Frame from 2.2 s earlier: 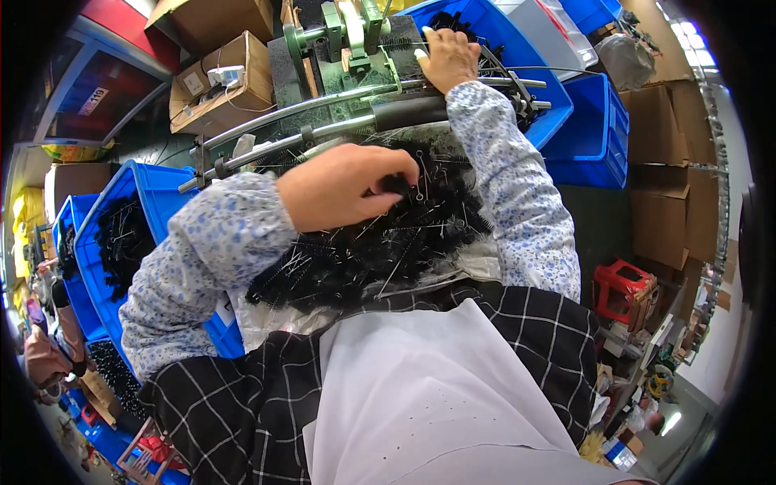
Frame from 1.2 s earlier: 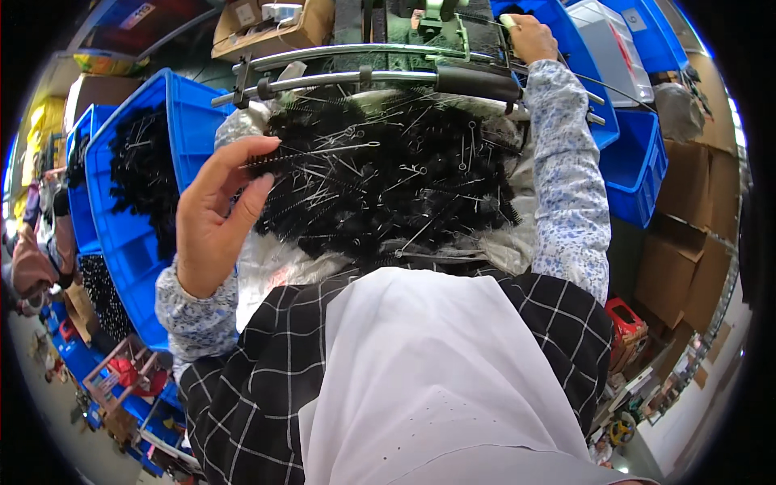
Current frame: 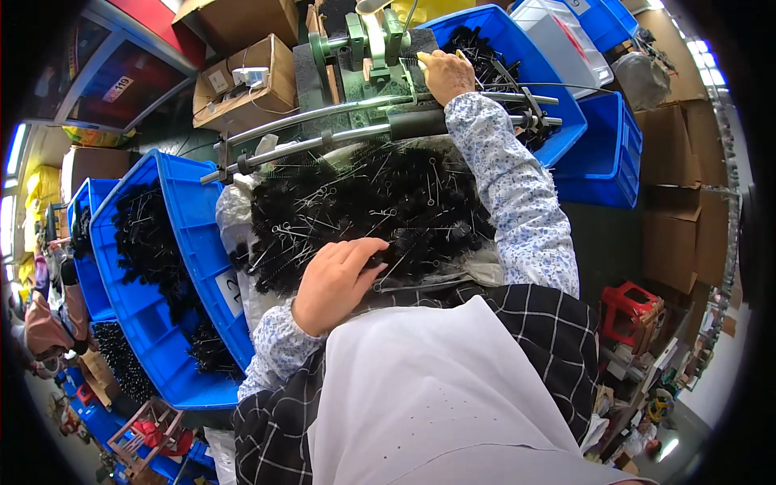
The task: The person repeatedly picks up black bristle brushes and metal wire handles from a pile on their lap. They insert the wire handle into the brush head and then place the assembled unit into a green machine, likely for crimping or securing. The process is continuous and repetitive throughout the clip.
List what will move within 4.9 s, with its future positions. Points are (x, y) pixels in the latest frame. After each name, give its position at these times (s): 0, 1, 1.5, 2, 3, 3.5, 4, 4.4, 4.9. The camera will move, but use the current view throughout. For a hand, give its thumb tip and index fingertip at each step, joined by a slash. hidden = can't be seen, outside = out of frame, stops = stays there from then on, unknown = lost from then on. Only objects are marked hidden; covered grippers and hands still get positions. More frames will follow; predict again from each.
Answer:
sliding machine carriage with black grip: (418, 124) (375, 132) (439, 121) (427, 123) (427, 123) (416, 126) (398, 128) (424, 124) (420, 125)
black wire-handled brush: (405, 59) (374, 62) (430, 59) hidden hidden hidden hidden hidden hidden
black wire-handled brush: hidden (330, 233) (353, 210) (335, 205) (407, 60) (409, 59) (392, 60) (425, 54) hidden
black wire-handled brush: hidden hidden hidden hidden (340, 277) (322, 279) (307, 266) (354, 230) (327, 226)
left hand: (378, 269)/(383, 247) (328, 251)/(312, 227) (326, 238)/(308, 225) (336, 241)/(319, 215) (333, 283)/(337, 264) (318, 281)/(324, 273) (282, 288)/(280, 276) (317, 263)/(310, 246) (319, 246)/(307, 222)
right hand: (425, 63)/(420, 59) (394, 73)/(396, 61) (457, 56)/(448, 51) (366, 187)/(348, 172) (425, 64)/(416, 54) (426, 70)/(429, 57) (413, 72)/(414, 57) (457, 52)/(452, 48) (353, 219)/(338, 206)

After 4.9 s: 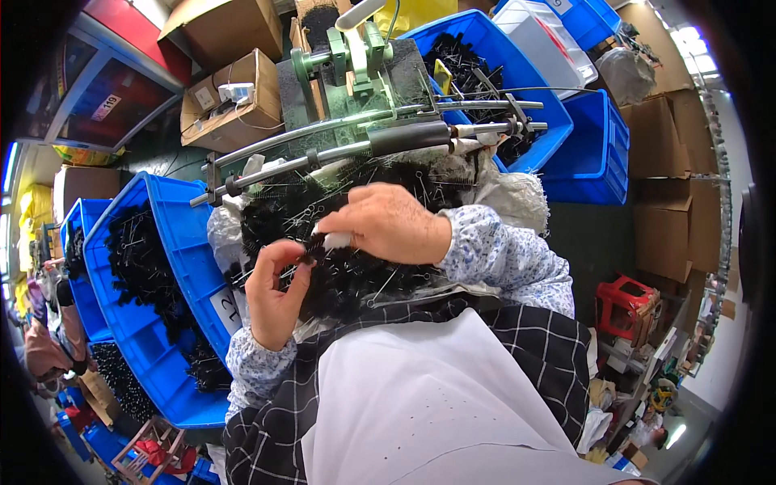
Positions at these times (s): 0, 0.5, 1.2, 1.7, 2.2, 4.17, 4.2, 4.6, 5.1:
sliding machine carriage with black grip: (409, 137) (409, 137) (409, 137) (402, 138) (358, 146) (402, 138) (402, 138) (397, 139) (388, 139)
black wire-handled brush: (316, 246) (393, 68) (385, 71) (394, 69) (358, 78) hidden hidden hidden hidden
black wire-handled brush: hidden hidden (301, 278) (305, 274) (312, 272) (382, 71) (382, 71) (387, 71) (378, 71)
black wire-handled brush: hidden hidden hidden hidden hidden hidden hidden (306, 269) (308, 244)
left hand: (310, 266)/(297, 244) (313, 292)/(311, 274) (312, 284)/(295, 265) (317, 285)/(299, 264) (318, 285)/(303, 264) (321, 281)/(327, 259) (320, 282)/(325, 259) (302, 278)/(295, 265) (298, 267)/(289, 258)
right hand: (342, 239)/(327, 226) (415, 75)/(404, 65) (403, 78)/(395, 67) (408, 85)/(413, 61) (376, 86)/(378, 77) (404, 74)/(392, 65) (403, 74)/(391, 65) (405, 84)/(409, 69) (400, 82)/(403, 72)

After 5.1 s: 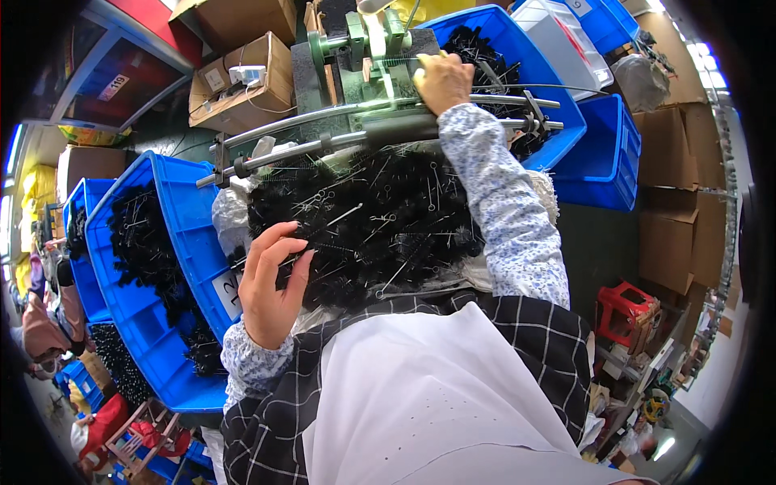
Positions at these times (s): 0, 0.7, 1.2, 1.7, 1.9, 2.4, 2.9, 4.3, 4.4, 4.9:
sliding machine carriage with black grip: (401, 129) (426, 127) (426, 127) (426, 127) (426, 127) (422, 127) (368, 135) (427, 126) stops
black wire-handled brush: (319, 230) (339, 220) (410, 64) (408, 60) (411, 62) (412, 51) (372, 63) hidden hidden hidden
black wire-handled brush: hidden hidden hidden (308, 291) (317, 285) (341, 262) (339, 258) (419, 63) (414, 62) (406, 59)
left hand: (306, 253)/(298, 244) (335, 246)/(326, 234) (320, 302)/(319, 279) (310, 300)/(308, 284) (319, 294)/(316, 270) (330, 275)/(339, 253) (332, 271)/(335, 248) (339, 264)/(347, 245) (337, 264)/(345, 251) (326, 262)/(323, 242)
right hand: (417, 71)/(420, 61) (363, 215)/(353, 186) (426, 68)/(423, 62) (425, 68)/(421, 59) (427, 68)/(421, 60) (429, 69)/(430, 52) (391, 74)/(395, 63) (432, 72)/(429, 61) (430, 70)/(427, 59) (425, 66)/(419, 55)

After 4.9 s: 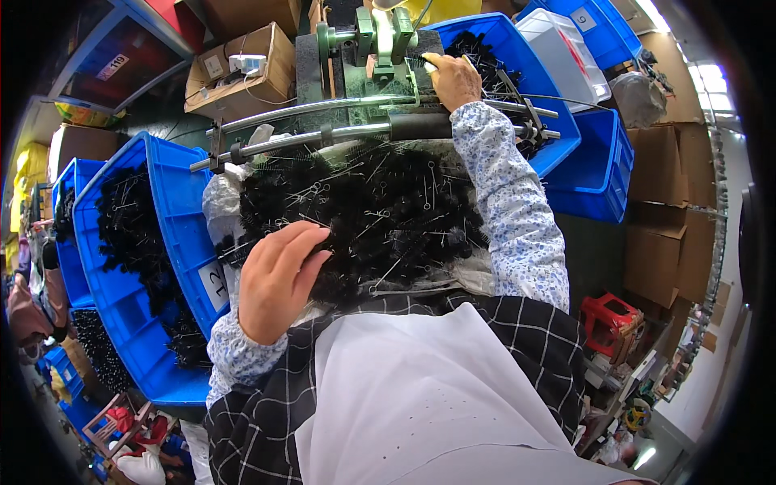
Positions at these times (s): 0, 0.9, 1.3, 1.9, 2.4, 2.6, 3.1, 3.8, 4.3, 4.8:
sliding machine carriage with black grip: (426, 126) (382, 128) (439, 124) (430, 126) (430, 126) (430, 126) (400, 128) (430, 125) stops
black wire-handled brush: (412, 58) (387, 58) (435, 60) hidden hidden hidden hidden hidden hidden hidden
black wire-handled brush: (329, 241) (328, 220) (331, 194) (344, 165) (416, 62) (413, 56) (399, 58) (431, 59) hidden hidden
black wire-handled brush: hidden hidden hidden hidden hidden (359, 241) (342, 242) (342, 241) (347, 227) (416, 60)
left hand: (321, 254)/(320, 233) (313, 244)/(306, 221) (301, 226)/(292, 206) (324, 223)/(316, 194) (339, 257)/(347, 235) (339, 252)/(348, 232) (312, 250)/(332, 216) (336, 249)/(334, 231) (342, 243)/(341, 228) (351, 283)/(348, 253)
right hand: (430, 67)/(425, 55) (403, 70)/(409, 62) (461, 60)/(454, 55) (370, 156)/(361, 136) (434, 68)/(427, 59) (432, 63)/(423, 55) (417, 69)/(422, 62) (456, 60)/(451, 55) (369, 215)/(353, 193) (434, 67)/(427, 56)

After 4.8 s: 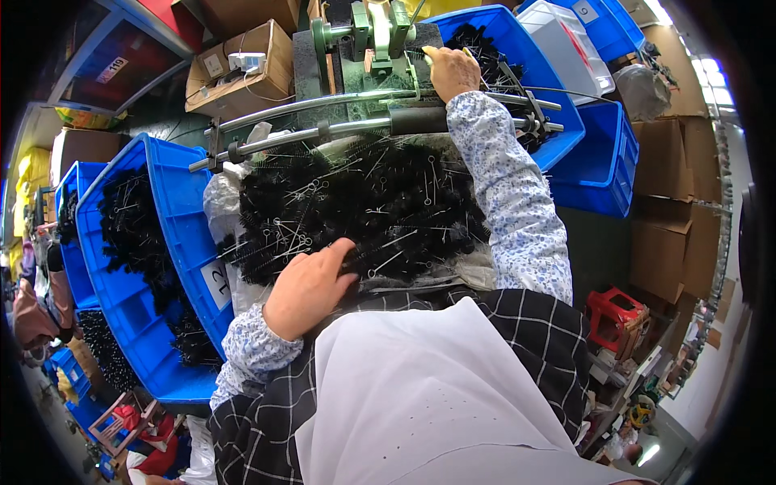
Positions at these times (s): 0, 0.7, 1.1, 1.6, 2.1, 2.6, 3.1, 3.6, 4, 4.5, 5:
sliding machine carriage with black grip: (424, 120) (423, 120) (366, 125) (436, 120) (429, 121) (429, 121) (426, 121) (372, 124) (436, 119) (429, 121) (429, 121)
black wire-handled brush: (413, 53) (418, 53) (372, 54) (432, 53) hidden hidden hidden hidden hidden hidden hidden
black wire-handled brush: hidden (334, 251) (297, 240) (345, 216) (337, 216) (414, 55) (422, 54) (375, 52) (433, 51) hidden hidden
black wire-handled brush: hidden hidden hidden hidden hidden (373, 253) (361, 232) (358, 227) (349, 218) (342, 205) (417, 56)
left hand: (351, 281)/(347, 251) (341, 266)/(328, 240) (306, 244)/(282, 233) (318, 237)/(317, 215) (330, 231)/(321, 203) (356, 274)/(359, 241) (339, 259)/(349, 217) (341, 257)/(332, 228) (325, 240)/(322, 221) (330, 235)/(327, 213) (357, 267)/(357, 253)
right hand: (433, 60)/(425, 50) (436, 66)/(443, 48) (391, 63)/(398, 59) (456, 50)/(452, 48) (348, 218)/(335, 197) (433, 60)/(426, 50) (438, 67)/(445, 49) (395, 64)/(401, 59) (453, 53)/(451, 49) (374, 197)/(363, 173) (434, 62)/(431, 53)

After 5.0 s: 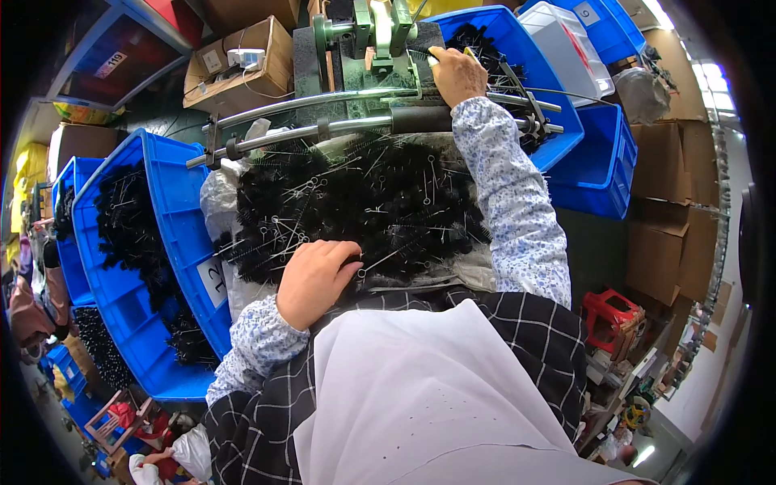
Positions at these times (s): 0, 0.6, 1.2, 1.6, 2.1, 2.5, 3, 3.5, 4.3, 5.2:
sliding machine carriage with black grip: (427, 120) (424, 119) (372, 123) (436, 118) (429, 120) (429, 120) (429, 120) (408, 120) (432, 116) (427, 120)
black wire-handled brush: (418, 55) (420, 53) (377, 52) (434, 49) hidden hidden hidden hidden hidden hidden
black wire-handled brush: hidden (334, 257) (355, 268) (376, 254) (344, 214) (418, 56) (409, 49) (407, 50) (429, 48) hidden
black wire-handled brush: hidden hidden hidden hidden hidden hidden hidden hidden (334, 250) (420, 54)
left hand: (355, 265)/(355, 252) (317, 245)/(325, 237) (339, 247)/(355, 247) (337, 255)/(340, 240) (337, 238)/(332, 216) (373, 283)/(379, 263) (334, 264)/(344, 243) (370, 277)/(397, 250) (329, 264)/(329, 242) (368, 297)/(378, 276)
right hand: (435, 61)/(432, 51) (436, 63)/(443, 45) (397, 62)/(402, 54) (454, 50)/(451, 47) (369, 206)/(360, 179) (436, 63)/(432, 56) (431, 56)/(422, 46) (424, 65)/(428, 50) (458, 44)/(454, 38) (440, 60)/(433, 50)

